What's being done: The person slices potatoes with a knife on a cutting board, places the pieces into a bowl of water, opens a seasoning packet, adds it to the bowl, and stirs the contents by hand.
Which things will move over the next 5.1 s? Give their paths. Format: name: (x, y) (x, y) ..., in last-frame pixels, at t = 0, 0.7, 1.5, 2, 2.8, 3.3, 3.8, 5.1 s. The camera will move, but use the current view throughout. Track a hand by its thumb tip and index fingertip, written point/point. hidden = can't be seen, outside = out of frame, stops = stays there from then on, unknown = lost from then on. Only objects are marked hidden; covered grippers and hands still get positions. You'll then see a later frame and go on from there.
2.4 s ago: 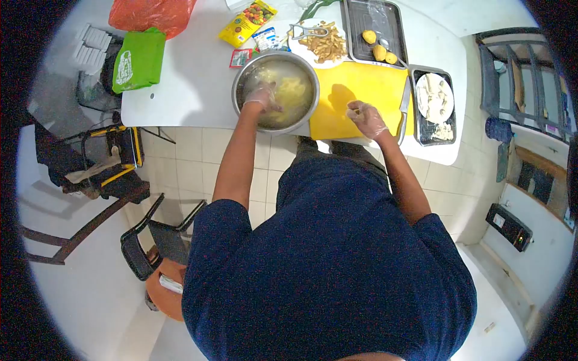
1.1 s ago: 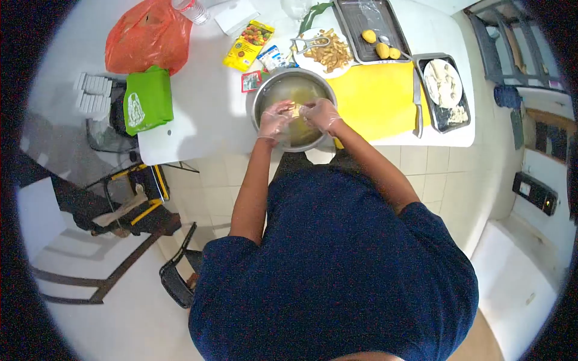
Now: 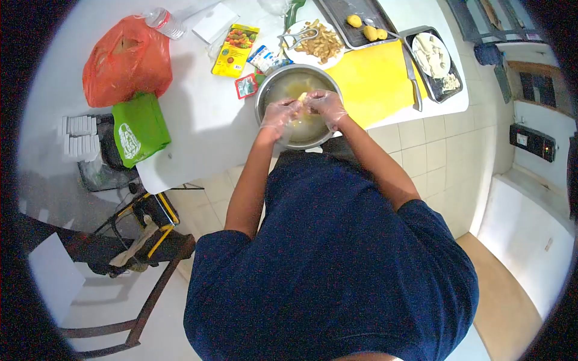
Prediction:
cut potato pieces: (303, 101) (297, 104) (301, 111) (303, 115) (293, 95) stops
left hand: (299, 105)/(299, 102) (287, 114)/(286, 98) (288, 122)/(289, 121) (297, 117)/(291, 107) (292, 109)/(290, 103) (299, 114)/(296, 112) (304, 119)/(301, 116) (302, 112)/(300, 110)
right hand: (305, 101)/(305, 102) (307, 111)/(306, 98) (317, 118)/(315, 115) (314, 108)/(309, 98) (315, 95)/(309, 96) (312, 95)/(302, 98) (315, 91)/(304, 94) (325, 83)/(311, 89)

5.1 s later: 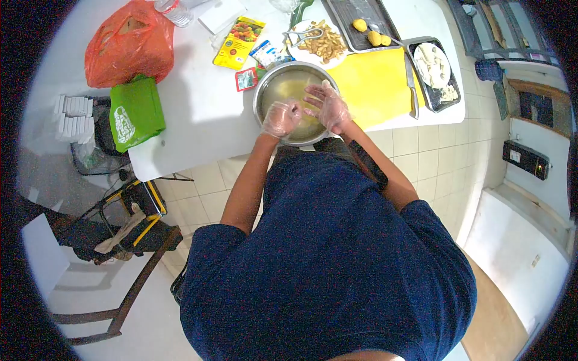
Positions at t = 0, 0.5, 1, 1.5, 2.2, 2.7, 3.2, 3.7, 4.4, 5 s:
left hand: (300, 108)/(298, 107) (306, 107)/(305, 109) (293, 103)/(291, 102) (300, 105)/(300, 103) (295, 100)/(294, 99) (299, 105)/(295, 104) (286, 96)/(285, 94) (331, 118)/(319, 106) (308, 99)/(306, 89) (300, 81)/(300, 76)
right hand: (326, 82)/(311, 87) (324, 83)/(311, 85) (325, 81)/(309, 85) (317, 86)/(304, 91) (314, 89)/(302, 96) (312, 92)/(300, 99) (329, 83)/(308, 91) (331, 76)/(309, 80) (299, 80)/(293, 83) (301, 98)/(300, 99)

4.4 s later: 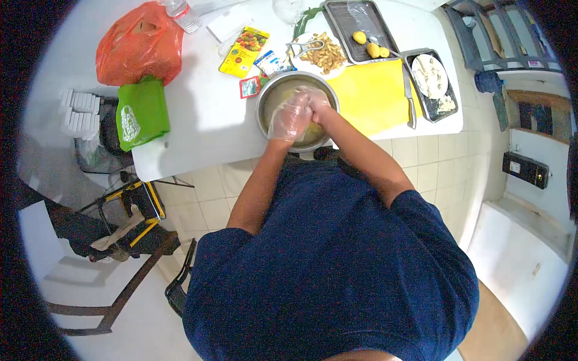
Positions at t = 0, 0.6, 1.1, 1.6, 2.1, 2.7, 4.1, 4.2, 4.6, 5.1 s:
clear disposable gloves: hidden hidden (287, 92) (307, 92) (292, 95) (304, 94) (317, 73) (314, 76) (310, 77) (317, 36)
left hand: (307, 106)/(305, 97) (300, 89)/(300, 84) (267, 86)/(266, 85) (290, 91)/(290, 90) (278, 80)/(277, 80) (308, 96)/(308, 93) (310, 81)/(301, 71) (310, 77)/(304, 70) (307, 71)/(306, 72) (293, 10)/(291, 3)
right hand: (300, 88)/(293, 91) (301, 106)/(301, 108) (300, 96)/(301, 87) (314, 95)/(319, 75) (295, 111)/(297, 93) (310, 99)/(310, 88) (328, 75)/(328, 67) (318, 78)/(319, 72) (309, 85)/(305, 63) (318, 38)/(319, 25)

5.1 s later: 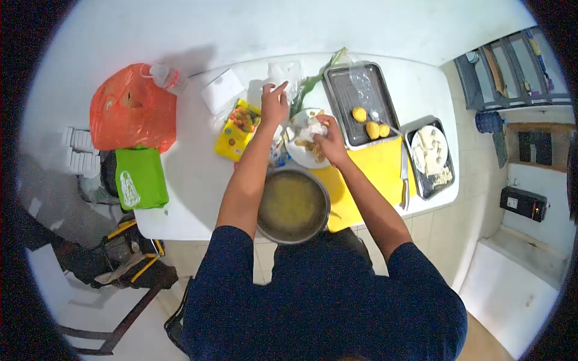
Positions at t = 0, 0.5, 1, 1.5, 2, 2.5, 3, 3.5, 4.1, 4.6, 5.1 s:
thin clear plastic sheet: hidden (280, 94) (280, 94) (266, 96) (244, 99) (276, 148) (258, 92) (265, 116) (266, 113) (273, 114) (273, 108)
clear disposable gloves: (312, 130) (292, 74) stops
left hand: (288, 92)/(286, 81) (278, 83)/(275, 74) (277, 100)/(269, 83) (266, 110)/(260, 107) (237, 99)/(233, 96) (271, 146)/(271, 145) (236, 183)/(232, 178) (246, 170)/(241, 164) (253, 166)/(248, 161) (264, 118)/(266, 104) (269, 121)/(248, 100)
right hand: (313, 135)/(314, 118) (292, 79)/(295, 71) (316, 86)/(318, 78) (330, 148)/(329, 143) (302, 134)/(300, 126) (290, 148)/(291, 140) (281, 100)/(289, 91) (274, 134)/(270, 127) (272, 133)/(270, 128) (288, 117)/(283, 116) (289, 110)/(288, 104)

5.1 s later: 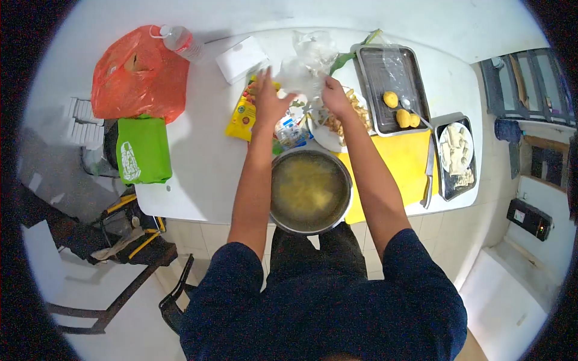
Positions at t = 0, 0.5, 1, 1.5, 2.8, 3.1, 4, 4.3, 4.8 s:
red seasoning packet: (263, 148) (263, 148) (262, 150) (259, 164) (228, 175) (230, 188) (338, 205) (334, 208) (309, 220)
thin clear plastic sheet: (303, 78) (281, 76) (274, 108) (265, 130) (229, 136) (220, 136) (244, 147) (249, 145) (249, 145)
left hand: (294, 94)/(271, 67) (245, 132)/(217, 112) (261, 165)/(253, 143) (251, 178)/(249, 166) (210, 185)/(213, 182) (213, 194)/(217, 191) (248, 190)/(238, 184) (301, 219)/(297, 205) (295, 212)/(294, 210)
right hand: (317, 84)/(316, 77) (334, 139)/(332, 137) (354, 210)/(357, 201) (347, 225)/(350, 216) (300, 220)/(301, 206) (249, 227)/(248, 205) (333, 213)/(331, 204) (327, 213)/(324, 205) (312, 219)/(302, 221)

